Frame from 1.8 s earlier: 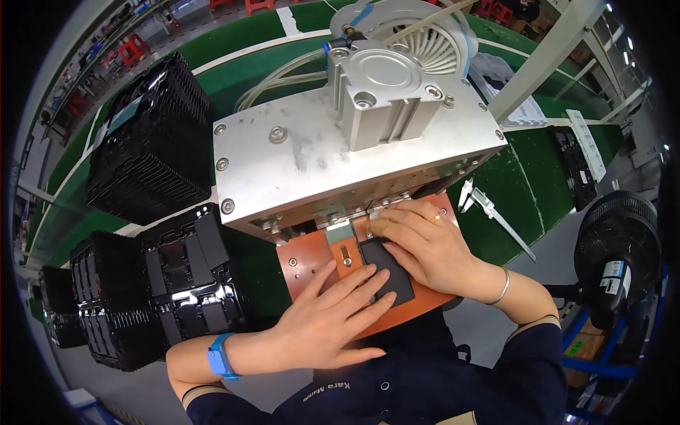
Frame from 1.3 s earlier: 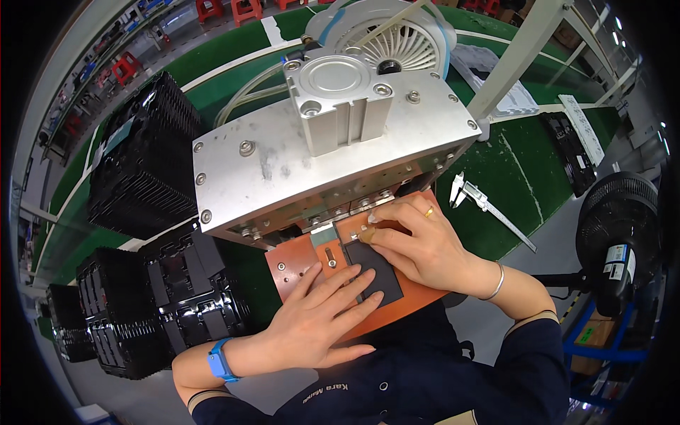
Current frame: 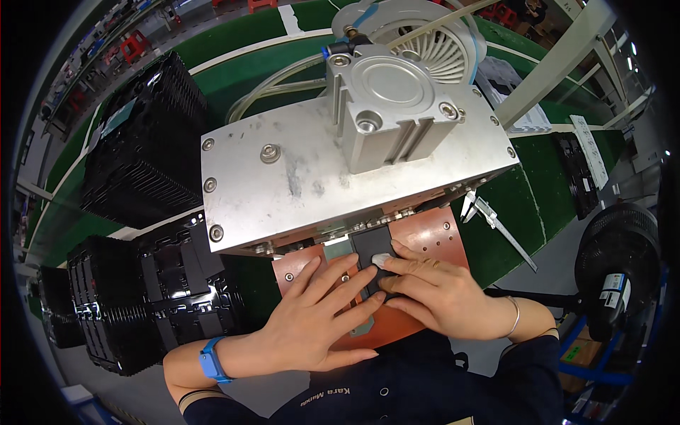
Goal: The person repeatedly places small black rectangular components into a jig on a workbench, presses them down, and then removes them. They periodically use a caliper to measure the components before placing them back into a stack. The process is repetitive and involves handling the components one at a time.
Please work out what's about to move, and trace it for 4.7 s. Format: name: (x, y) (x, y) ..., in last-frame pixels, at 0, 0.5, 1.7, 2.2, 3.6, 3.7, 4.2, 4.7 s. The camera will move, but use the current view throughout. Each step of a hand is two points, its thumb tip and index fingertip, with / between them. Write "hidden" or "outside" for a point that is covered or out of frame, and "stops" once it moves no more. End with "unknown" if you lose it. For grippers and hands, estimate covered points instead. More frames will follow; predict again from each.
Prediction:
black rectangular battery cell: (374, 258) (381, 263) hidden (170, 272) stops
black rectangular battery cell: (207, 252) (207, 252) (223, 319) (386, 289) (373, 259) (372, 260) (374, 259) (382, 294)
left hand: (371, 356)/(376, 302) (349, 313)/(344, 289) (178, 266)/(161, 241) (350, 364)/(354, 317) (366, 358)/(372, 306) (367, 358)/(374, 307) (368, 349)/(375, 306) (341, 276)/(343, 263)
right hand: (395, 305)/(386, 283) (400, 269)/(409, 245) (250, 299)/(219, 287) (416, 280)/(397, 271) (396, 302)/(391, 276) (396, 301)/(391, 276) (401, 318)/(379, 283) (399, 298)/(410, 274)

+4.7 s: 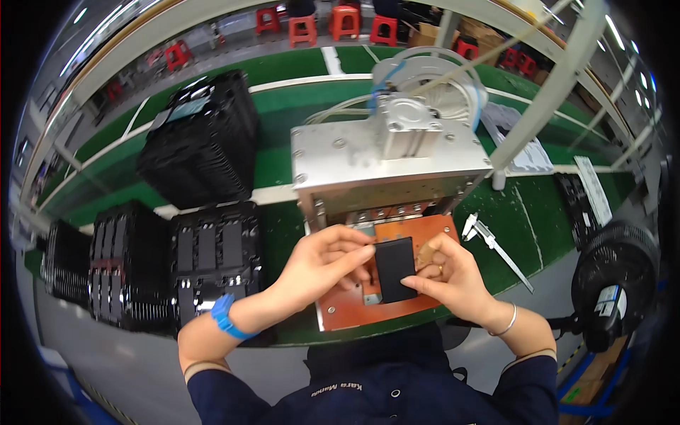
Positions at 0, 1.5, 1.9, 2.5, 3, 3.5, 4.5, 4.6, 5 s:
black rectangular battery cell: (395, 269) (210, 305) stops
black rectangular battery cell: (236, 293) (236, 308) (352, 299) (399, 279) (398, 280) (396, 275) (394, 250) (396, 250) (345, 280)
black rectangular battery cell: (186, 305) (192, 300) (202, 268) (248, 249) stops
left hand: (365, 253)/(367, 248) (196, 303)/(180, 311) (202, 283)/(193, 297) (341, 299)/(334, 277) (380, 357)/(399, 312) (371, 348)/(386, 297) (374, 323)/(386, 278) (374, 311)/(385, 270) (331, 286)/(327, 264)
right hand: (408, 281)/(418, 262) (242, 301)/(243, 294) (371, 292)/(358, 283) (412, 262)/(400, 252) (405, 264)/(389, 251) (406, 313)/(405, 287) (425, 259)/(421, 235) (412, 258)/(418, 243) (364, 291)/(367, 272)

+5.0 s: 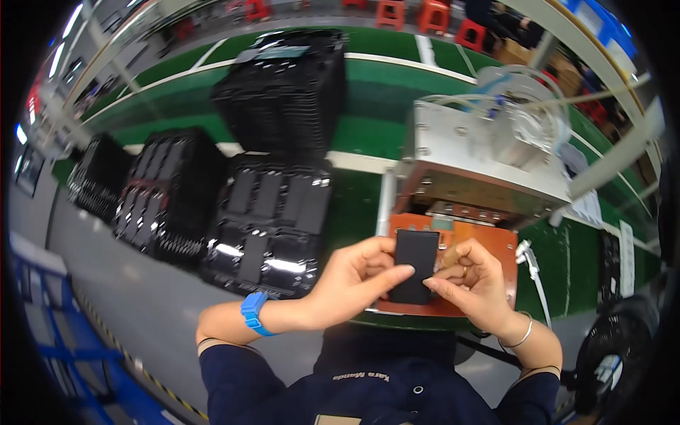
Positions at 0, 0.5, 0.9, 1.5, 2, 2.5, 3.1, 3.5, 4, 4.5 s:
black rectangular battery cell: (414, 266) (227, 248) (227, 248) (227, 248) (227, 248) (227, 248) (227, 248) (227, 248) (227, 248) hidden
black rectangular battery cell: (313, 209) (311, 215) (347, 236) (455, 275) (453, 281) (452, 274) (454, 255) (461, 251) (458, 269) (418, 261)
left hand: (398, 268)/(397, 245) (223, 251)/(222, 240) (218, 262)/(216, 243) (417, 343)/(444, 291) (420, 346)/(446, 302) (414, 318)/(437, 281) (417, 318)/(437, 281) (423, 308)/(443, 273) (440, 255)/(437, 257) (427, 259)/(428, 265)
right hand: (428, 281)/(436, 263) (319, 214)/(311, 208) (375, 240)/(358, 228) (467, 264)/(465, 249) (460, 264)/(454, 246) (450, 314)/(461, 288) (457, 292)/(462, 273) (480, 259)/(484, 245) (466, 282)/(480, 272) (534, 270)/(547, 248)

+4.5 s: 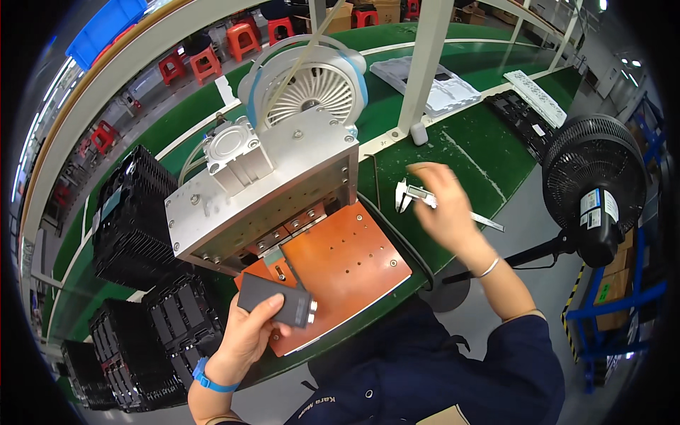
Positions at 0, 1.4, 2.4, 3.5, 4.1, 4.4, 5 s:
black rectangular battery cell: (274, 301) (286, 288) (285, 287) (285, 286) (211, 307) (226, 350) (230, 351)
silver digital caliper: (433, 201) (381, 239) (379, 240) (377, 248) (460, 177) (460, 175) (447, 183)
left hand: (277, 296)/(291, 295) (288, 275)/(282, 274) (287, 274)/(283, 272) (288, 274)/(286, 270) (211, 315)/(203, 308) (235, 365)/(216, 351) (182, 375)/(175, 375)
right hand: (423, 206)/(416, 179) (380, 256)/(379, 219) (377, 258)/(378, 218) (379, 263)/(378, 229) (447, 214)/(448, 181) (455, 189)/(458, 174) (448, 189)/(450, 174)

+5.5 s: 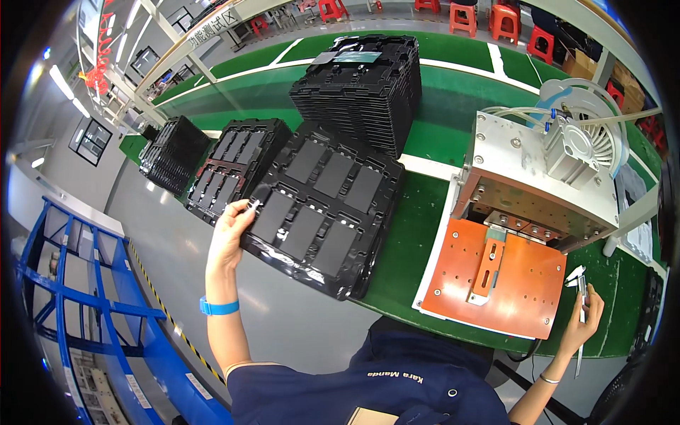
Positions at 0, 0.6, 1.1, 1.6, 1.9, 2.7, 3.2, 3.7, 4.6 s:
black rectangular battery cell: (333, 174) (234, 145) (234, 145) (234, 145) (234, 145) hidden hidden hidden hidden
black rectangular battery cell: (303, 232) (212, 188) (212, 188) (212, 188) (212, 188) hidden hidden hidden hidden
black rectangular battery cell: (272, 216) (200, 183) (200, 183) (200, 183) (200, 183) hidden hidden hidden hidden
black rectangular battery cell: (335, 248) (224, 192) (224, 192) (224, 192) (224, 192) hidden hidden hidden hidden
black rectangular battery cell: hidden (369, 197) (369, 197) (369, 197) (364, 198) (511, 290) (490, 294) (487, 300) (489, 280)
black rectangular battery cell: hidden (318, 185) (318, 185) (323, 176) (318, 178) (371, 220) stops
silver digital caliper: (583, 299) (582, 296) (583, 284) (582, 295) stops
black plastic cell tray: (320, 207) (223, 166) stops
left hand: (249, 210)/(250, 200) (188, 179)/(190, 179) (190, 172)/(180, 165) (328, 181)/(308, 178) (323, 181)/(302, 180) (365, 212)/(355, 212) (454, 350)/(493, 313) (456, 346)/(491, 314) (456, 329)/(486, 292)
right hand: (583, 297)/(590, 286) (585, 305)/(591, 294) (569, 288)/(579, 273) (364, 190)/(370, 185) (363, 188)/(365, 184) (521, 300)/(520, 282) (510, 277)/(509, 262) (509, 279)/(509, 261) (494, 315)/(507, 292)

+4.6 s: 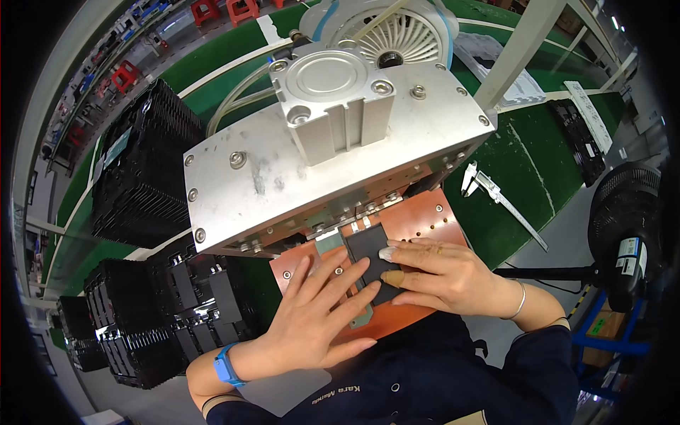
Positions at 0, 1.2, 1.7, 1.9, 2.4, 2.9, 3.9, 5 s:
black rectangular battery cell: (374, 263) (382, 260) (147, 287) (175, 286) (167, 294) stops
black rectangular battery cell: (225, 296) (225, 296) (225, 296) (221, 278) (277, 316) (386, 277) (382, 281) (385, 284)
left hand: (371, 343)/(373, 290) (348, 302)/(339, 276) (142, 282)/(137, 271) (166, 283)/(154, 272) (151, 291)/(138, 272) outside (388, 352)/(394, 309) (387, 351)/(395, 308)
right hand: (400, 304)/(395, 276) (399, 266)/(406, 245) (263, 307)/(244, 303) (237, 290)/(224, 287) (309, 302)/(277, 299) (408, 253)/(392, 249) (388, 257)/(377, 246) (390, 261)/(367, 253)

